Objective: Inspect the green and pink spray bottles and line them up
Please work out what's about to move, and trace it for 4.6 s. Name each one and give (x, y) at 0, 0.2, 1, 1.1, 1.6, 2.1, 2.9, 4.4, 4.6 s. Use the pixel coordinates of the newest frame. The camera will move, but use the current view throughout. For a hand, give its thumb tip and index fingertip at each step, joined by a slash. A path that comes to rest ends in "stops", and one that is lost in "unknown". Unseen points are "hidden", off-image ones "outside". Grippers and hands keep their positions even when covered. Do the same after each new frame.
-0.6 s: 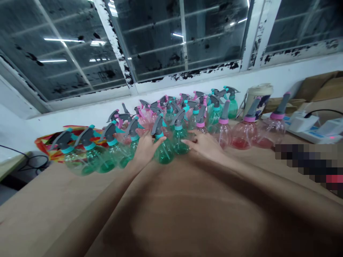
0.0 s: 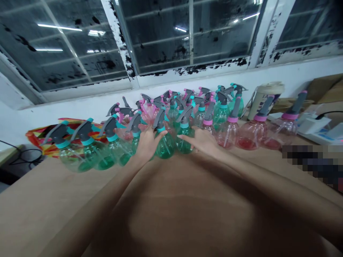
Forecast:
green spray bottle with grey trigger: (185, 133) (186, 134) (183, 181) (183, 196) (184, 202) (186, 183) (187, 181) hidden (176, 163)
left hand: (167, 131)/(162, 131) (165, 133)/(161, 128) (195, 180)/(182, 148) (203, 185)/(191, 153) (192, 184)/(203, 165) (197, 166)/(200, 165) (195, 170)/(201, 166) unknown
right hand: (179, 135)/(189, 131) (180, 138)/(190, 134) (180, 198)/(191, 178) (180, 220)/(192, 191) (212, 200)/(204, 177) (206, 183)/(199, 164) (210, 179)/(202, 163) (213, 176)/(204, 167) (213, 176)/(205, 166)

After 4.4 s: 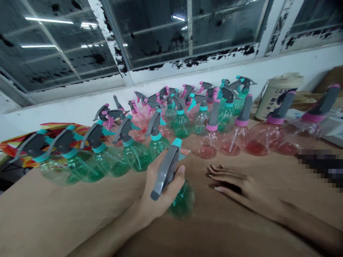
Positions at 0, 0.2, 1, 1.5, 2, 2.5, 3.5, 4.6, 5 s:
green spray bottle with grey trigger: hidden (174, 182) (175, 184) (175, 184) (173, 185) (174, 182) (175, 184) (184, 167) (187, 146)
right hand: (219, 190)/(208, 178) (218, 190)/(208, 177) (219, 189)/(208, 176) (219, 188)/(208, 176) (219, 188)/(207, 179) (219, 188)/(207, 178) (219, 189)/(208, 172) (177, 179)/(187, 158) (179, 155)/(191, 142)

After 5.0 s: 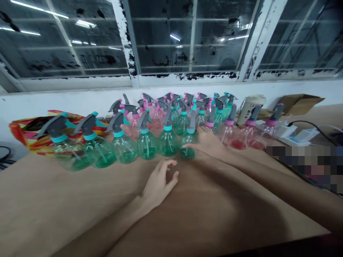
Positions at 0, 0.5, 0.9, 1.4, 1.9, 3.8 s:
pink spray bottle with grey trigger: (209, 126) (209, 126) (209, 126) (207, 130) (212, 136) (187, 154)
left hand: (175, 173)/(176, 165) (173, 173)/(176, 165) (173, 172)/(175, 165) (173, 170)/(174, 164) (181, 167)/(181, 162) (188, 149)/(191, 146)
right hand: (184, 144)/(193, 135) (184, 140)/(192, 132) (185, 141)/(193, 127) (208, 130)/(215, 122) (209, 137)/(217, 133) (209, 164)/(204, 153)

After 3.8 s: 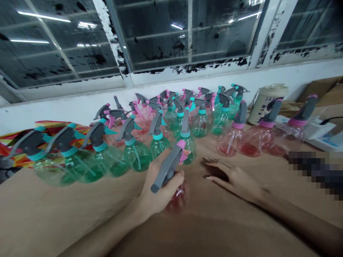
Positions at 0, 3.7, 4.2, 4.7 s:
left hand: (179, 170)/(184, 165) (184, 167)/(184, 172) unknown

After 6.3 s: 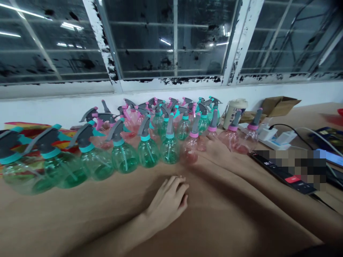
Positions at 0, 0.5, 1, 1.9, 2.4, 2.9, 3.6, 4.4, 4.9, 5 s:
pink spray bottle with grey trigger: (211, 133) (211, 133) (211, 133) (215, 166) (180, 192) (169, 180) (174, 171) stops
left hand: (182, 195)/(188, 188) (182, 194)/(188, 184) (180, 190)/(187, 181) (185, 188)/(183, 176) (186, 173)/(185, 165) (173, 166)/(175, 164) (177, 163)/(179, 160) (178, 161)/(180, 159) (178, 162)/(176, 162) (178, 162)/(176, 163)
right hand: (191, 148)/(195, 140) (200, 144)/(203, 138) (207, 136)/(214, 128) (207, 173)/(216, 159) (168, 228)/(177, 180) (196, 190)/(190, 173) (196, 190)/(190, 171) (199, 183)/(192, 170) stops

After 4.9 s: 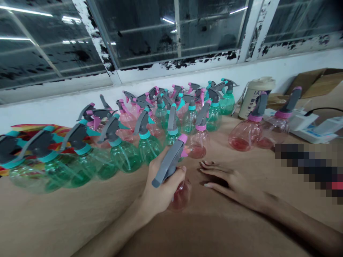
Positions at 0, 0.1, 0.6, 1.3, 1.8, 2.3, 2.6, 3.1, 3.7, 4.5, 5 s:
pink spray bottle with grey trigger: (176, 178) (176, 179) (176, 179) (176, 179) (177, 178) (175, 179) (176, 178) (176, 178) (177, 180) (184, 184) (235, 167)
left hand: (181, 167)/(179, 168) (181, 167)/(178, 169) (180, 165)/(185, 159) (180, 167)/(179, 167) (183, 166)/(184, 159) (182, 166)/(185, 164) (180, 166)/(183, 161) (183, 165)/(185, 157) (180, 167)/(184, 161) (190, 166)/(187, 154) (214, 197)/(207, 167)
right hand: (208, 186)/(199, 169) (208, 188)/(199, 169) (208, 195)/(199, 174) (209, 191)/(200, 173) (211, 184)/(204, 170) (211, 180)/(207, 168) (212, 183)/(207, 169) (211, 186)/(207, 168) (211, 186)/(207, 168) (180, 227)/(181, 171) (225, 188)/(230, 162)

